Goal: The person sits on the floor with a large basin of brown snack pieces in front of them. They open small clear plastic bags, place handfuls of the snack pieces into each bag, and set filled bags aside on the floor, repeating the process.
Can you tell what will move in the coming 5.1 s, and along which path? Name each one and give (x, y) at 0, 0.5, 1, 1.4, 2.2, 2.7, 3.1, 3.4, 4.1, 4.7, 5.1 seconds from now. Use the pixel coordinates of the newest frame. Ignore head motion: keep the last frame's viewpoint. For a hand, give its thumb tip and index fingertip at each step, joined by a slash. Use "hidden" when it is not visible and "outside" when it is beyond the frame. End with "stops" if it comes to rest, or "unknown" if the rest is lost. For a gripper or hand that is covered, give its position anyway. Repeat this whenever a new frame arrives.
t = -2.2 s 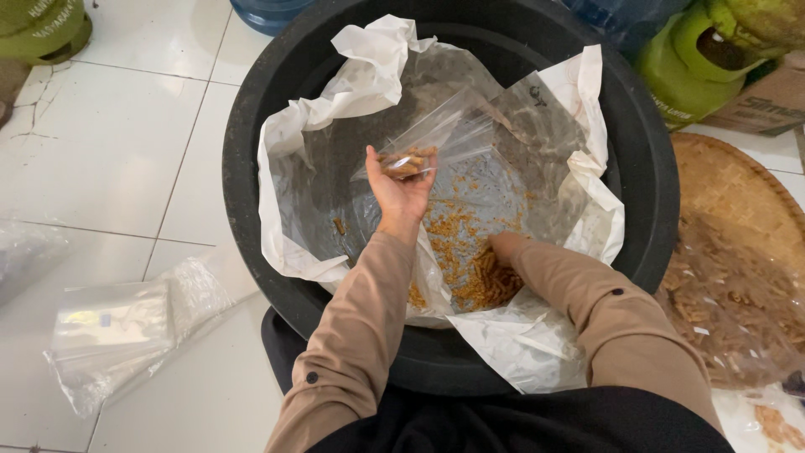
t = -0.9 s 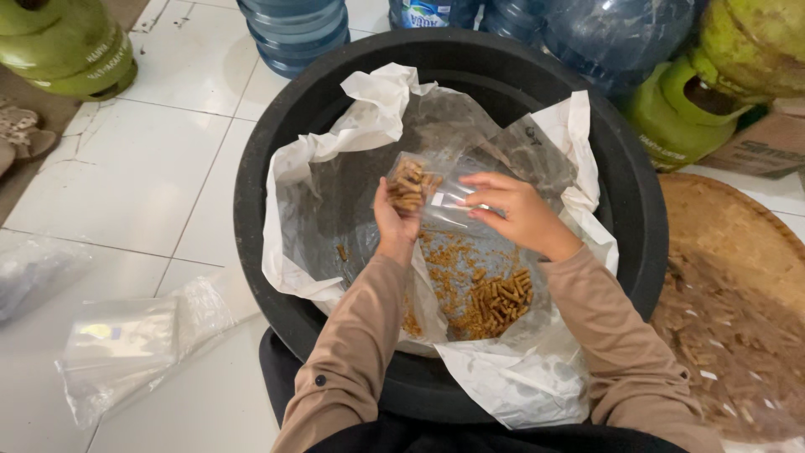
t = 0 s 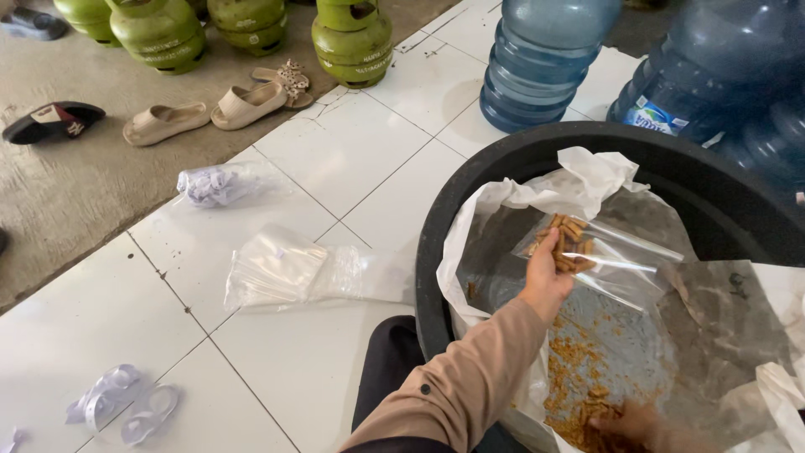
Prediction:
small clear plastic bag: (596, 258) (601, 263) (593, 265) (587, 257) (609, 284) (603, 274) (604, 279) (600, 289) stops
left hand: (555, 222)/(565, 216) (563, 229)/(572, 223) (552, 226)/(567, 222) (541, 234)/(562, 228) (557, 262)/(577, 257) (552, 250)/(578, 244) (550, 257)/(572, 253) (549, 266)/(566, 264) (546, 275)/(560, 275) stops
right hand: (582, 420)/(600, 402) (600, 450)/(605, 424) outside/(610, 440) (629, 398)/(635, 392) (719, 323)/(713, 319) (576, 404)/(603, 388) (598, 397)/(598, 390) (660, 337)/(659, 335) (727, 319)/(721, 314) (602, 391)/(592, 379) (590, 396)/(581, 384)

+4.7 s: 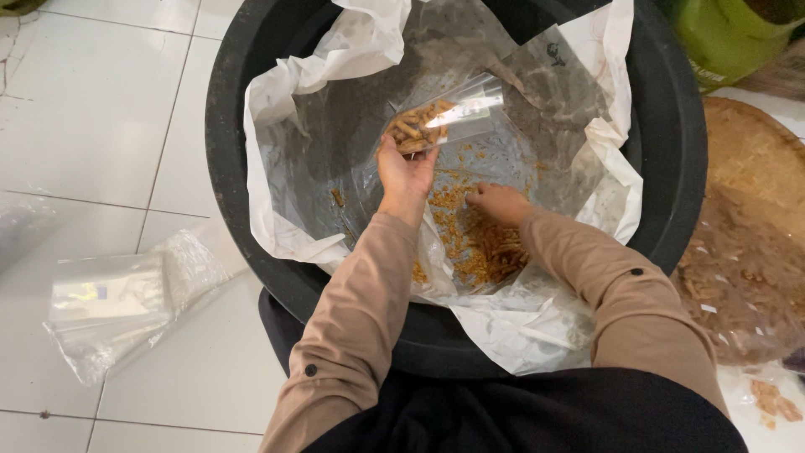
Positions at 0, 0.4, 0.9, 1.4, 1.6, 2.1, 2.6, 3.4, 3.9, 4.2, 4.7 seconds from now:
small clear plastic bag: (443, 116) (441, 118) (430, 115) (443, 121) (436, 107) (433, 93) (433, 85) (434, 88) (429, 88) (429, 107) (442, 107)
left hand: (384, 136)/(399, 125) (384, 136)/(399, 125) (375, 121)/(390, 107) (393, 130)/(409, 121) (382, 130)/(399, 118) (377, 114)/(400, 92) (379, 99)/(398, 80) (384, 103)/(399, 88) (374, 104)/(392, 87) (379, 118)/(395, 105) (395, 121)/(413, 108)
right hand: (482, 209)/(472, 204) (476, 218)/(467, 211) (466, 193)/(466, 189) (504, 106)/(497, 96) (520, 107)/(517, 102) (471, 227)/(465, 226) (480, 215)/(469, 210) (479, 226)/(463, 216) (468, 228)/(467, 218) (507, 110)/(511, 109) (521, 115)/(522, 110)

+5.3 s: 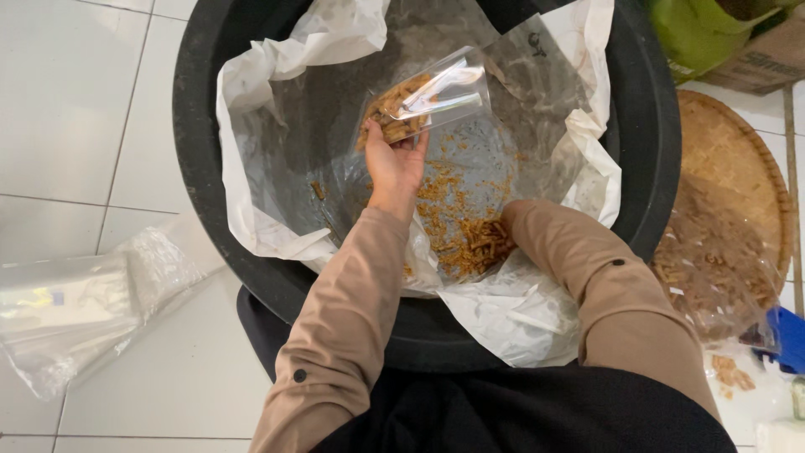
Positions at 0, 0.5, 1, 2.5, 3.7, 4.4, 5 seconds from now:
small clear plastic bag: (424, 99) (427, 106) (426, 105) (418, 98) (411, 96) (468, 147) outside
left hand: (369, 122)/(386, 110) (372, 125)/(389, 113) (372, 125)/(390, 113) (371, 114)/(392, 96) (361, 103)/(387, 86) (425, 130)/(473, 128) (409, 228)/(401, 199)
right hand: (496, 248)/(506, 232) (478, 269)/(498, 248) (491, 257)/(502, 244) (529, 81)/(522, 73) (461, 163)/(474, 161) (503, 197)/(506, 142) (800, 247)/outside

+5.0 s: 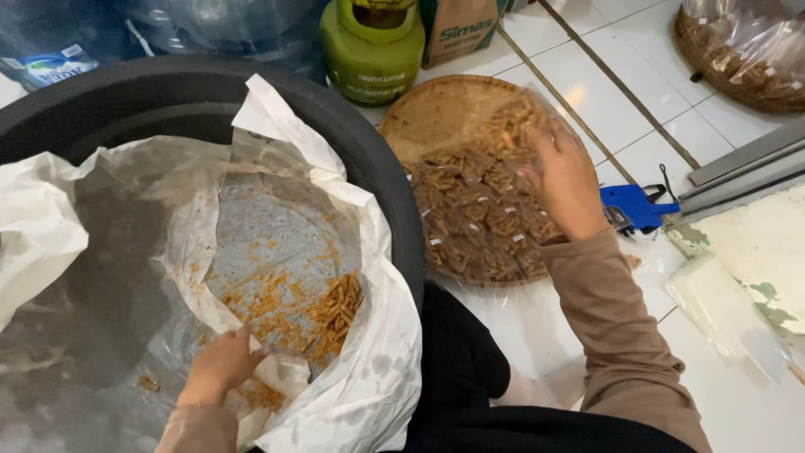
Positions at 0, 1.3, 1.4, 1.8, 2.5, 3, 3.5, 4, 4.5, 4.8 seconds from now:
small clear plastic bag: hidden hidden hidden hidden outside outside outside (11, 180) (182, 225) (174, 239)
left hand: (267, 349)/(248, 326) (254, 338)/(231, 298) (198, 388)/(174, 349) outside outside outside outside (59, 237)/(40, 227) (173, 253)/(162, 246) (48, 275)/(59, 256)
right hand: (520, 174)/(528, 125) (299, 193)/(287, 162) (267, 259)/(235, 230) (282, 244)/(259, 214) (319, 247)/(312, 223) (318, 250)/(306, 225) (244, 240)/(225, 216) (227, 264)/(220, 251) (231, 244)/(249, 252) (243, 232)/(273, 248)

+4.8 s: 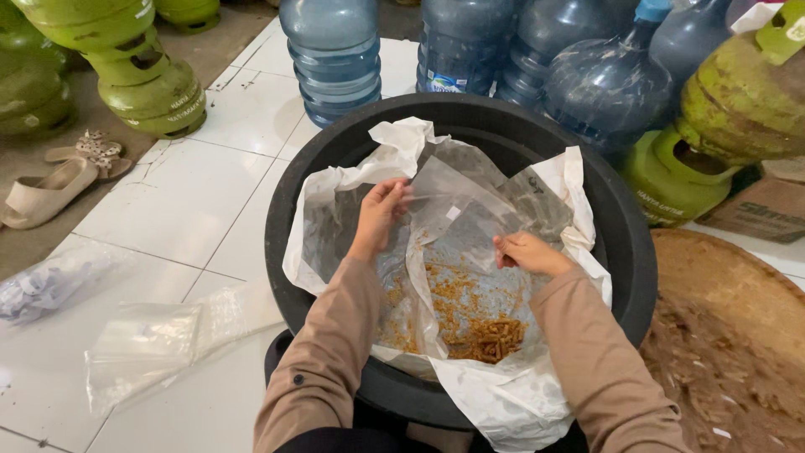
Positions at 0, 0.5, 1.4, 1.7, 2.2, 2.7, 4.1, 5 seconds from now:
small clear plastic bag: (459, 211) (461, 203) (425, 202) (425, 200) (521, 222) (441, 216) (399, 226) (409, 230)
left hand: (400, 184)/(407, 179) (410, 192)/(402, 208) (448, 225)/(428, 199) (453, 237)/(429, 197) (508, 265)/(493, 240) (436, 217)/(409, 198) (365, 198)/(360, 208) (374, 199)/(373, 209)
right hand: (495, 238)/(499, 263) (517, 222)/(520, 232) (465, 243)/(456, 216) (463, 249)/(449, 221) (503, 224)/(522, 190) (455, 272)/(450, 264) (484, 349)/(470, 341) (496, 346)/(497, 335)

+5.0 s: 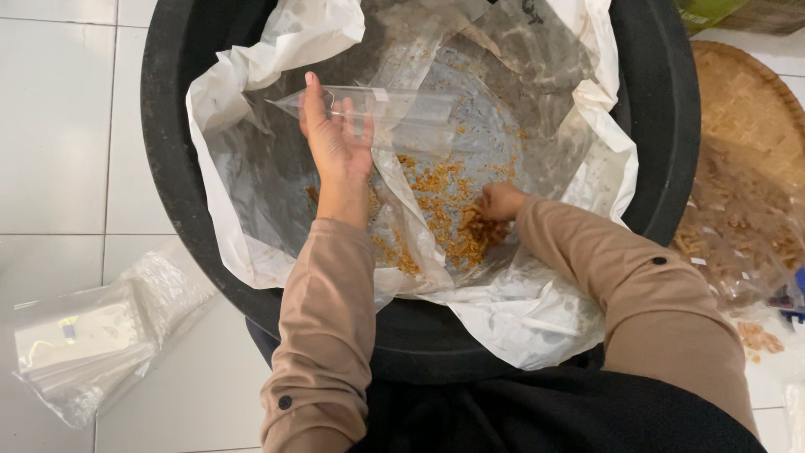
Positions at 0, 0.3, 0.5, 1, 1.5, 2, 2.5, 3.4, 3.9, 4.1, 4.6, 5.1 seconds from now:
small clear plastic bag: (371, 116) (373, 113) (384, 112) (395, 108) (385, 84) (384, 98) (386, 96) (389, 99) (376, 98) (388, 107) (386, 96) (388, 99)
handful of brown snack sticks: (482, 208) (487, 157) (486, 140) (481, 83) (362, 122) (364, 125) (364, 125) (364, 123) (357, 131) (368, 138) hidden hidden
handful of brown snack sticks: hidden hidden hidden hidden hidden hidden hidden hidden (467, 118) (493, 73) (374, 124) (378, 123)
left hand: (309, 82)/(307, 89) (311, 86)/(313, 88) (322, 91)/(334, 95) (337, 88)/(359, 95) (322, 97)/(353, 103) (326, 97)/(357, 102) (327, 96)/(356, 102) (327, 94)/(352, 97) (321, 99)/(339, 116) (335, 97)/(338, 125) (325, 98)/(367, 99) (329, 96)/(366, 103)
right hand: (484, 218)/(483, 205) (475, 164)/(479, 156) (484, 145)/(476, 136) (483, 97)/(472, 92) (482, 50)/(476, 41) (457, 197)/(480, 173) (466, 181)/(467, 171) (438, 235)/(425, 230) (456, 120)/(457, 116) (487, 72)/(485, 68) (472, 135)/(479, 120) (469, 188)/(465, 179)

